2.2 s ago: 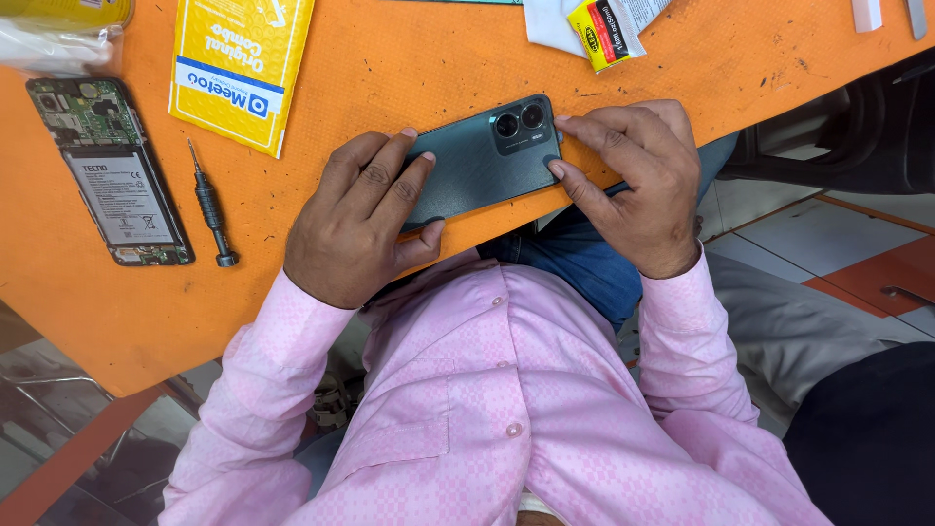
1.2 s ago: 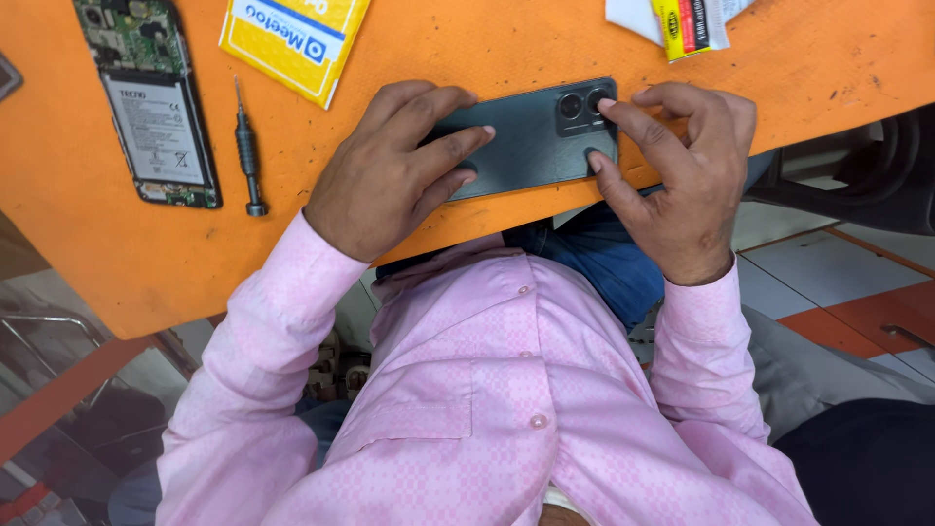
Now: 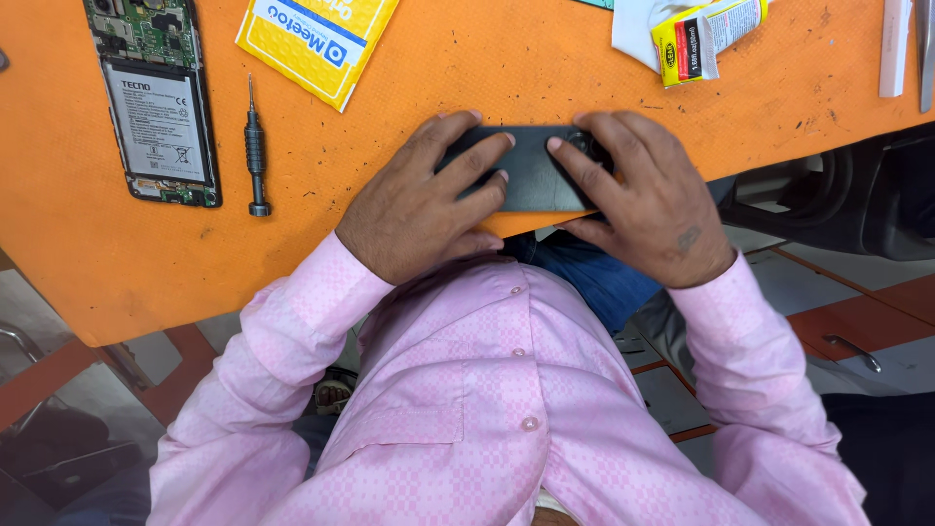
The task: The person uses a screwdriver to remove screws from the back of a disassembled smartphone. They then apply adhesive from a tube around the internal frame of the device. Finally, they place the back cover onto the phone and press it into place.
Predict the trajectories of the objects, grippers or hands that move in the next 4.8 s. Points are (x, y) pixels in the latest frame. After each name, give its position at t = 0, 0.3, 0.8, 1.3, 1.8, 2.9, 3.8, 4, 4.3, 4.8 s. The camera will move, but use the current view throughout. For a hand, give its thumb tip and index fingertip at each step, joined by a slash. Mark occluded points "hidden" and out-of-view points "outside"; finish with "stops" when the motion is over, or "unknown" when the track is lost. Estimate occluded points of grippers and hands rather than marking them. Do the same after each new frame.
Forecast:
dark teal smartphone body: (520, 169) (527, 199) (555, 174) (538, 141) stops
Meetoo replacement screen with yellow backing: hidden hidden (555, 181) (538, 141) (540, 139) (539, 142) stops
left hand: (488, 250)/(497, 184) (490, 271)/(498, 211) (509, 184)/(518, 150) (514, 132)/(519, 91) (520, 188)/(538, 86) (521, 190)/(570, 87) (524, 192)/(571, 88) (524, 192)/(572, 89) (525, 196)/(573, 91) (530, 208)/(565, 88)
right hand: (568, 227)/(552, 142) (569, 242)/(554, 179) (590, 182)/(615, 158) (627, 138)/(641, 100) (641, 150)/(645, 139) (643, 155)/(643, 148) (644, 154)/(644, 151) (645, 154)/(646, 152) (645, 153)/(646, 149) (654, 156)/(654, 147)

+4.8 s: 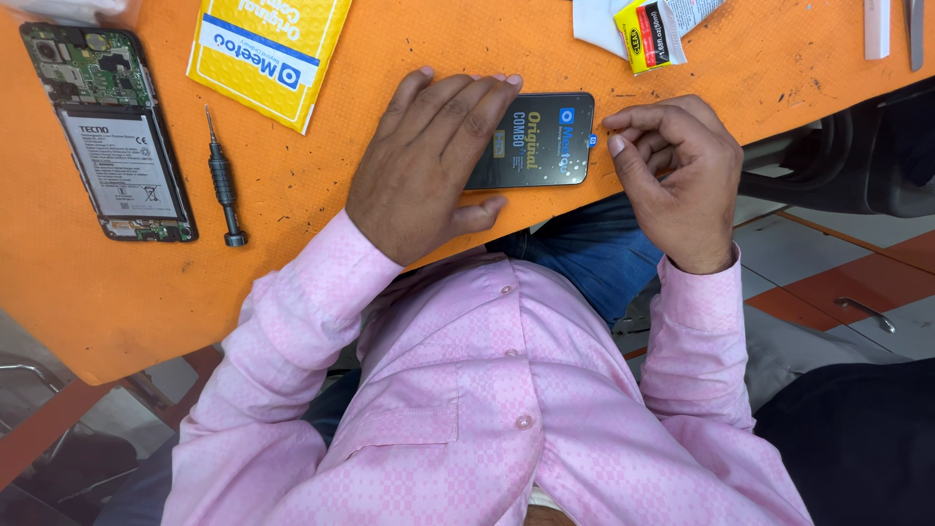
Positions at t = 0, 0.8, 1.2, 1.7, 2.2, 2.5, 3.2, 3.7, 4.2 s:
dark teal smartphone body: (497, 142) (502, 156) (520, 132) (513, 74) stops
Meetoo replacement screen with yellow backing: (498, 142) (502, 159) (520, 135) (513, 74) stops
left hand: (495, 205)/(508, 80) (473, 183)/(472, 112) (475, 160)/(474, 121) (485, 118)/(485, 83) (495, 122)/(445, 18) (495, 123)/(446, 20) (496, 123)/(442, 20) (492, 124)/(440, 15) (501, 124)/(449, 17)
right hand: (618, 137)/(616, 128) (537, 192)/(590, 109) (564, 127)/(645, 47) (551, 140)/(576, 104) (550, 142)/(579, 108) (551, 140)/(575, 106) (555, 138)/(576, 106) (554, 143)/(570, 104) (566, 154)/(579, 109)

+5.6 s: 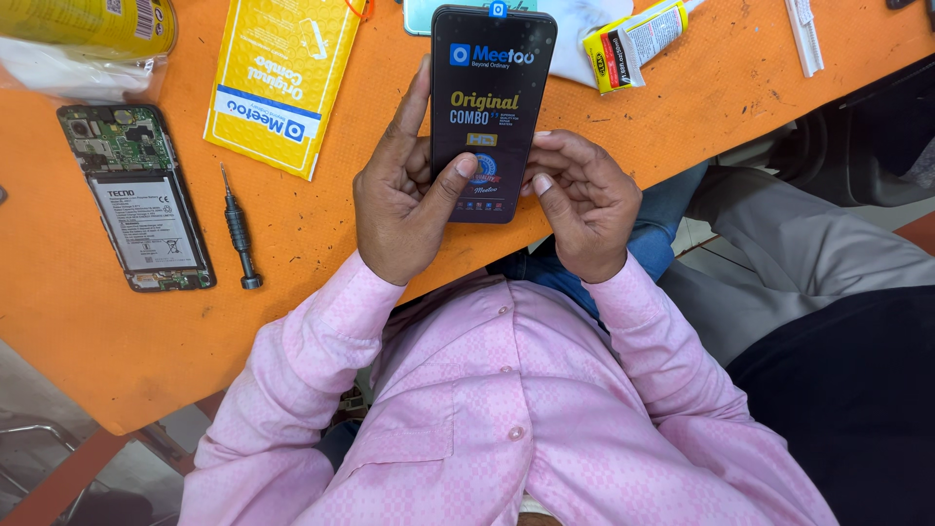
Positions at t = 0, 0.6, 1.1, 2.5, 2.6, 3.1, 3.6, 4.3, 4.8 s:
dark teal smartphone body: (486, 114) (486, 115) (486, 115) (464, 181) (463, 178) (466, 164) (471, 168) (480, 156) (480, 156)
Meetoo replacement screen with yellow backing: (486, 114) (486, 115) (486, 115) (467, 182) (465, 179) (468, 165) (476, 168) (484, 173) (437, 162)
left hand: (469, 160)/(418, 65) (469, 160)/(418, 69) (469, 161)/(418, 67) (444, 188)/(486, 134) (442, 182)/(481, 130) (450, 163)/(478, 119) (479, 230)/(508, 121) (477, 224)/(507, 105) (444, 232)/(446, 100)
right hand: (539, 176)/(543, 136) (541, 176)/(543, 136) (540, 176)/(543, 135) (587, 172)/(602, 140) (578, 179)/(591, 134) (563, 174)/(580, 115) (556, 169)/(582, 100) (609, 148)/(651, 94) (590, 166)/(616, 114)

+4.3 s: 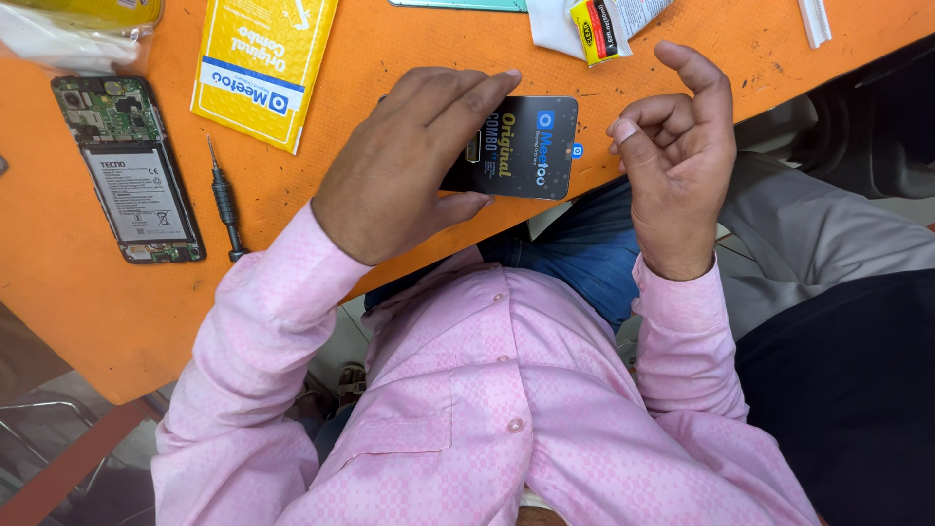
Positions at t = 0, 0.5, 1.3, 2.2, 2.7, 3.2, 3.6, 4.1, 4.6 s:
Meetoo replacement screen with yellow backing: (486, 146) (437, 131) (509, 155) (252, 118) (255, 125) (258, 126) (274, 115) (308, 116) (308, 116)
yellow adhesive tube: (614, 20) (614, 20) (614, 20) (614, 20) (614, 20) (614, 20) (614, 20) (614, 20) outside
left hand: (478, 202)/(512, 71) (443, 208)/(447, 62) (492, 215)/(519, 66) (279, 203)/(186, 61) (123, 196)/outside (169, 191)/(9, 122) (221, 184)/(106, 120) (421, 219)/(403, 186) (474, 246)/(479, 223)
right hand: (617, 123)/(663, 65) (596, 142)/(626, 87) (589, 157)/(611, 86) (326, 189)/(296, 50) (330, 181)/(277, 63) (322, 182)/(261, 59) (375, 165)/(364, 38) (603, 65)/outside (656, 15)/outside

